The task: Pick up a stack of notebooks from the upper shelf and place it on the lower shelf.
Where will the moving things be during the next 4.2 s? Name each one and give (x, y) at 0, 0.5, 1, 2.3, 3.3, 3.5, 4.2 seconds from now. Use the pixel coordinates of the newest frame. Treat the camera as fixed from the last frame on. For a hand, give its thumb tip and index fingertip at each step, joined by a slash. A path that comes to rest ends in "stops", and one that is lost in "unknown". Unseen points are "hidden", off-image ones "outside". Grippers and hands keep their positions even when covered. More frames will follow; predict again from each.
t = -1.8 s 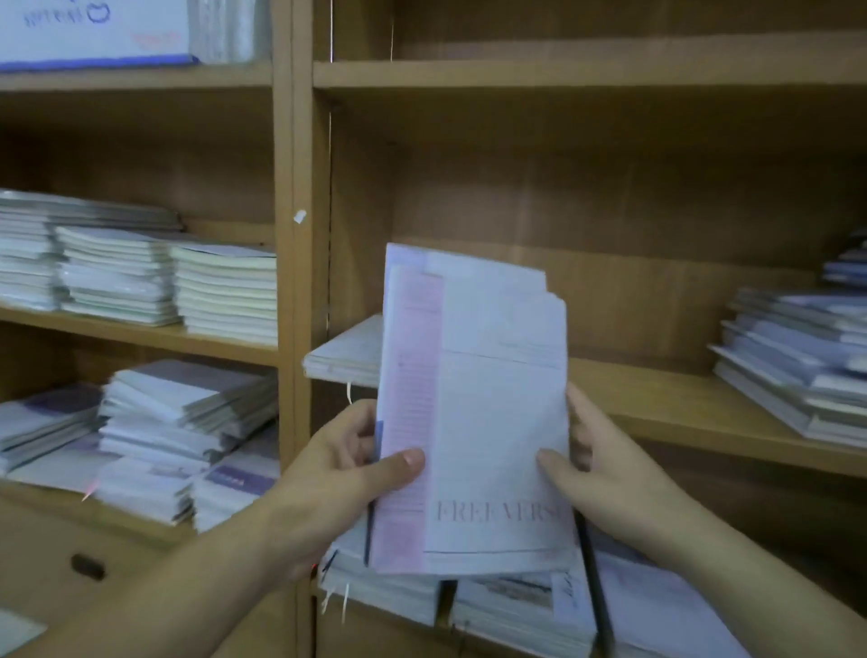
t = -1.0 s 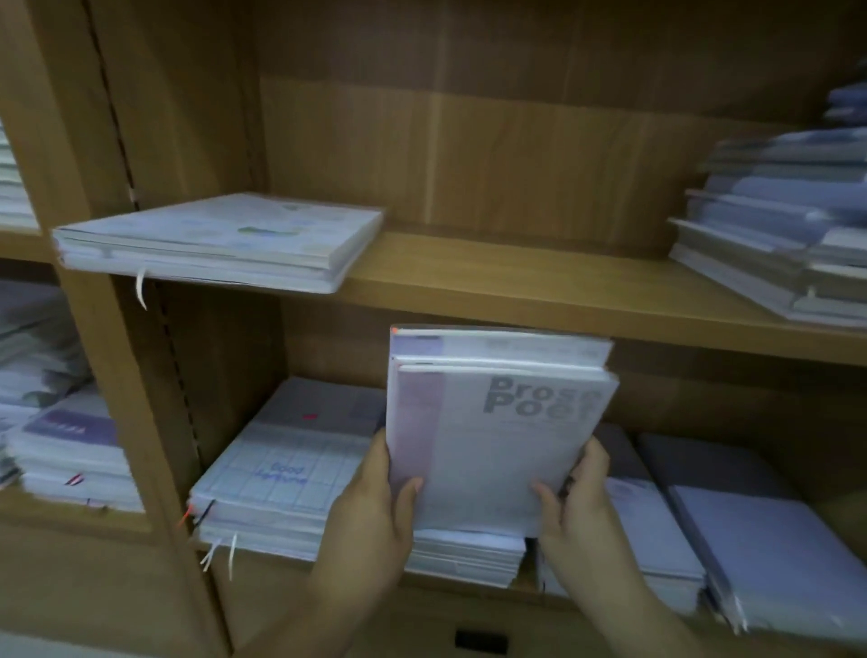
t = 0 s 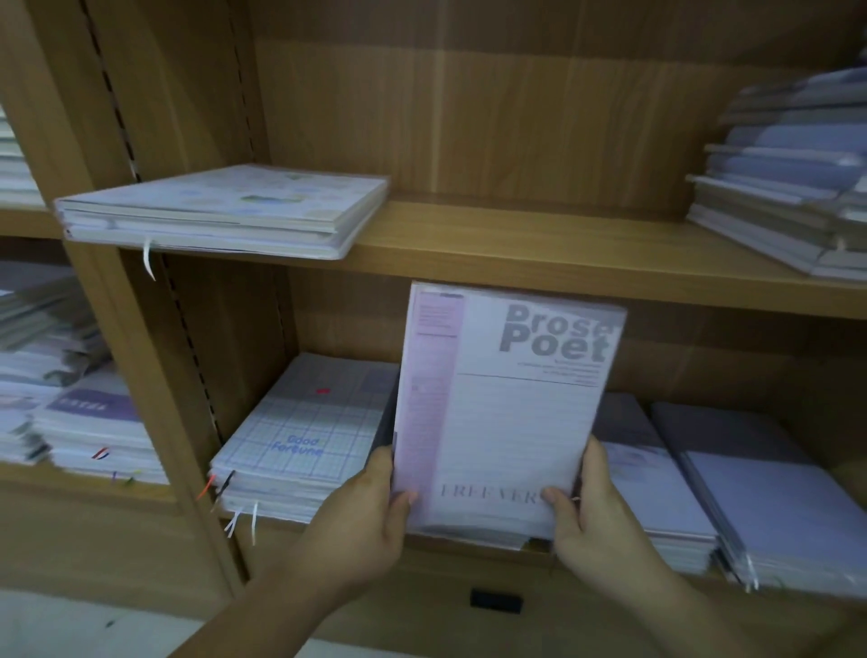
pink and white Free Verse notebook stack: (501, 411) (473, 425) (460, 429) (460, 430) (527, 448) stops
dotted cactus-cover notebook stack: (237, 209) (237, 209) (237, 209) (237, 209) (237, 209) (237, 209) (318, 257)
left hand: (415, 483)/(408, 456) (408, 436)/(402, 477) (404, 426)/(388, 459) (415, 495)/(387, 493) (259, 412)/(265, 385) (9, 195)/(13, 189) (144, 264)/(173, 267)
right hand: (542, 479)/(557, 416) (544, 446)/(534, 419) (526, 440)/(517, 427) (498, 507)/(526, 456) (431, 462)/(455, 451) (339, 214)/(367, 211) (355, 206)/(391, 216)

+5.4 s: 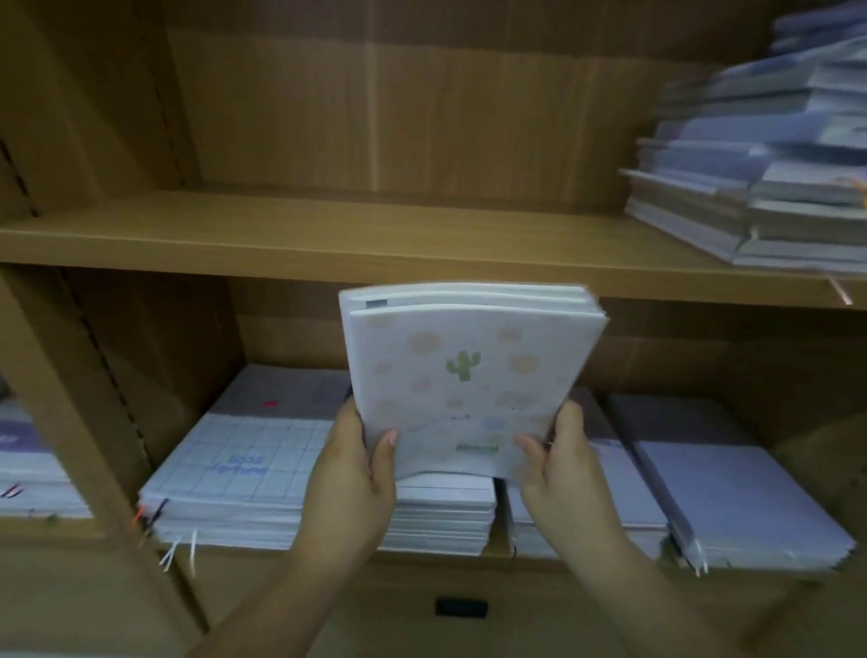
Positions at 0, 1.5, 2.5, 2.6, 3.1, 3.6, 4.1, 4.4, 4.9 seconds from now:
dotted cactus-cover notebook stack: (465, 380) (619, 464) (568, 446) (570, 447) (563, 444) (567, 445) stops
left hand: (390, 430)/(375, 390) (564, 477)/(553, 510) (520, 439)/(511, 461) (542, 470)/(521, 477) (536, 512)/(519, 473) (536, 504)/(520, 495) (541, 504)/(520, 510) (539, 501)/(527, 503) (364, 507)/(354, 460)
right hand: (523, 439)/(532, 416) (715, 495)/(700, 464) (636, 458)/(647, 437) (623, 475)/(642, 445) (611, 533)/(634, 457) (615, 524)/(638, 467) (627, 519)/(643, 473) (648, 525)/(659, 485) (448, 492)/(470, 432)

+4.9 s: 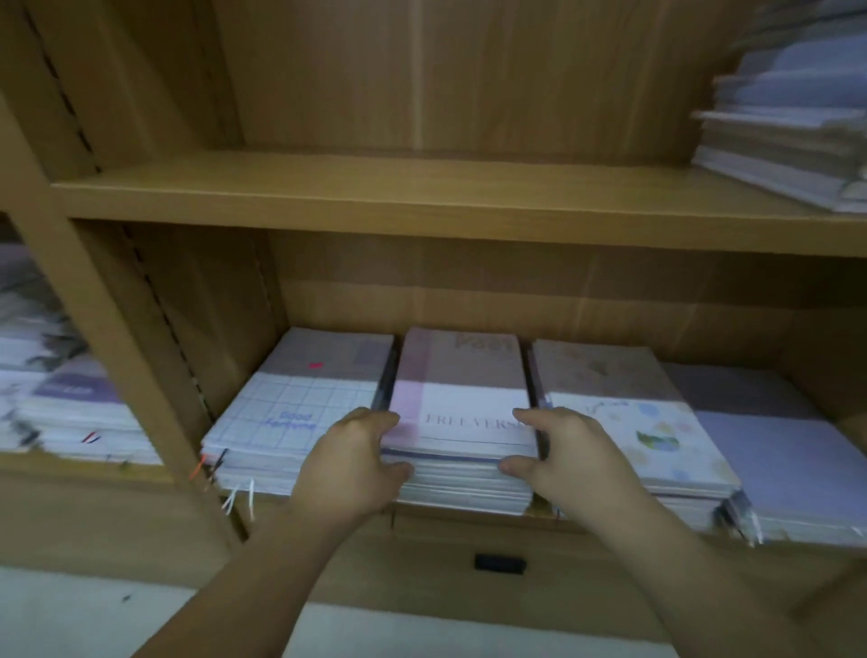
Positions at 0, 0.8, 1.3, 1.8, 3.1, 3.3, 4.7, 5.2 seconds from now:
left hand: (411, 465)/(400, 421) (392, 456)/(382, 442) (388, 451)/(375, 457) (398, 439)/(393, 444) (679, 457)/(684, 449) (861, 284)/(862, 258) outside outside
right hand: (494, 454)/(515, 397) (487, 471)/(513, 428) (496, 471)/(512, 427) (527, 445)/(541, 426) (724, 433)/(757, 486) outside outside unknown

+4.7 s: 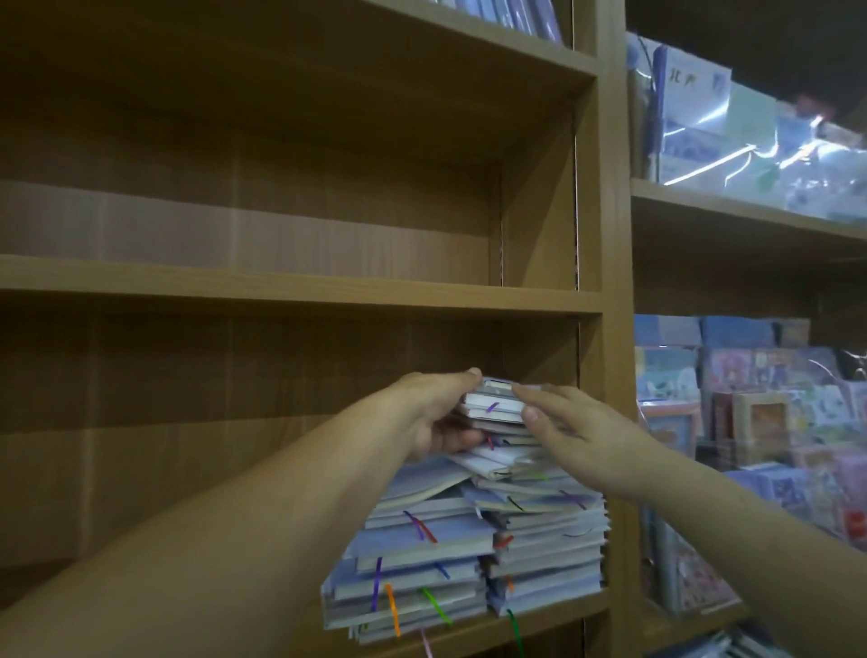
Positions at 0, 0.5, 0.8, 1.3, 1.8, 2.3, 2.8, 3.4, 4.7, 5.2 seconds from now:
blue winter-cover notebook stack with purple ribbons: (496, 400) (488, 387) (414, 400) outside outside outside (138, 642) (134, 623) (136, 542) (132, 543)
blue winter-cover notebook stack with pink ribbon: (504, 431) (506, 429) (409, 475) outside outside outside outside outside stops
left hand: (489, 378)/(483, 405) (478, 388)/(468, 387) (397, 411)/(404, 410) outside outside outside outside (73, 624)/(72, 640) (30, 615)/(9, 523) outside/(22, 565)
right hand: (525, 412)/(511, 388) (527, 355)/(509, 348) (425, 403)/(421, 369) outside (55, 645)/(108, 603) outside/(29, 641) (140, 620)/(197, 572) outside/(185, 572) (155, 614)/(194, 517) outside/(190, 515)

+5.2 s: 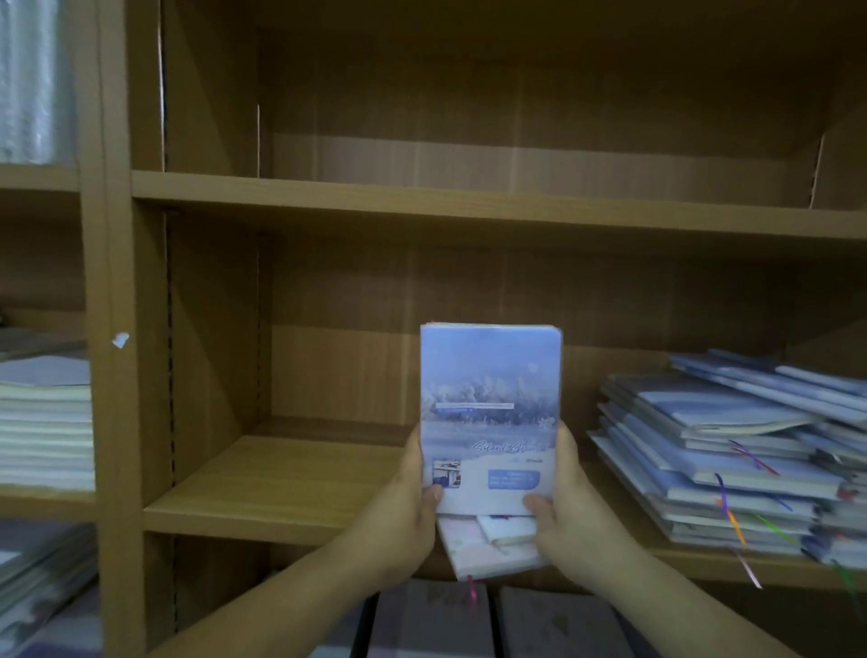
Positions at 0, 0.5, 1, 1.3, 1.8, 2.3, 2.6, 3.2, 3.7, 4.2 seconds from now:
blue winter-cover notebook stack with purple ribbons: (489, 418) (313, 446) (239, 480) (228, 475) (231, 469) stops
left hand: (442, 481)/(441, 415) (238, 464)/(256, 464) (164, 456)/(173, 491) (146, 533)/(154, 501) (170, 518)/(149, 472) (156, 512)/(147, 467) (138, 512)/(139, 473) (141, 523)/(141, 483) (159, 505)/(164, 491) (158, 483)/(166, 478)
right hand: (526, 500)/(540, 405) (348, 483)/(349, 457) (286, 466)/(299, 490) (227, 559)/(253, 510) (232, 537)/(275, 491) (224, 533)/(253, 484) (251, 513)/(268, 501) (241, 532)/(274, 529) (253, 525)/(304, 535) (252, 496)/(294, 524)

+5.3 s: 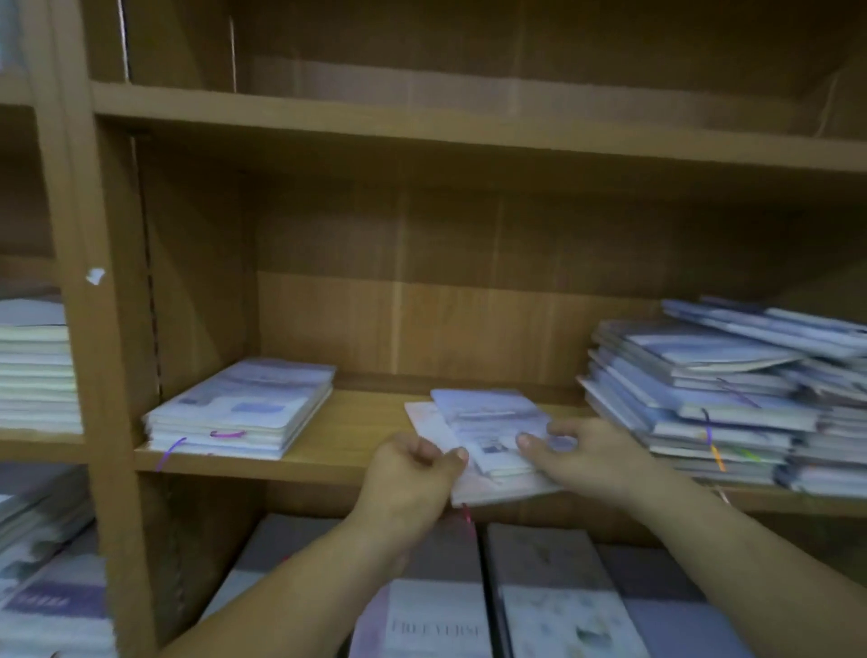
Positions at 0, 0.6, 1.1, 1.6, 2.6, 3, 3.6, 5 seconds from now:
blue winter-cover notebook stack with pink ribbon: (488, 441) (476, 449) (447, 359) (442, 363) (205, 352) (201, 381) stops
left hand: (466, 447)/(443, 457) (445, 464)/(443, 467) (390, 409)/(387, 390) (378, 446)/(384, 432) (150, 361)/(171, 368) (164, 370)/(170, 390) (152, 435)/(134, 396) (150, 400)/(154, 390)
right hand: (514, 434)/(544, 422) (516, 461)/(522, 453) (486, 417)/(487, 398) (484, 434)/(493, 437) (296, 378)/(296, 404) (292, 390)/(295, 420) (254, 417)/(270, 428) (270, 407)/(293, 438)

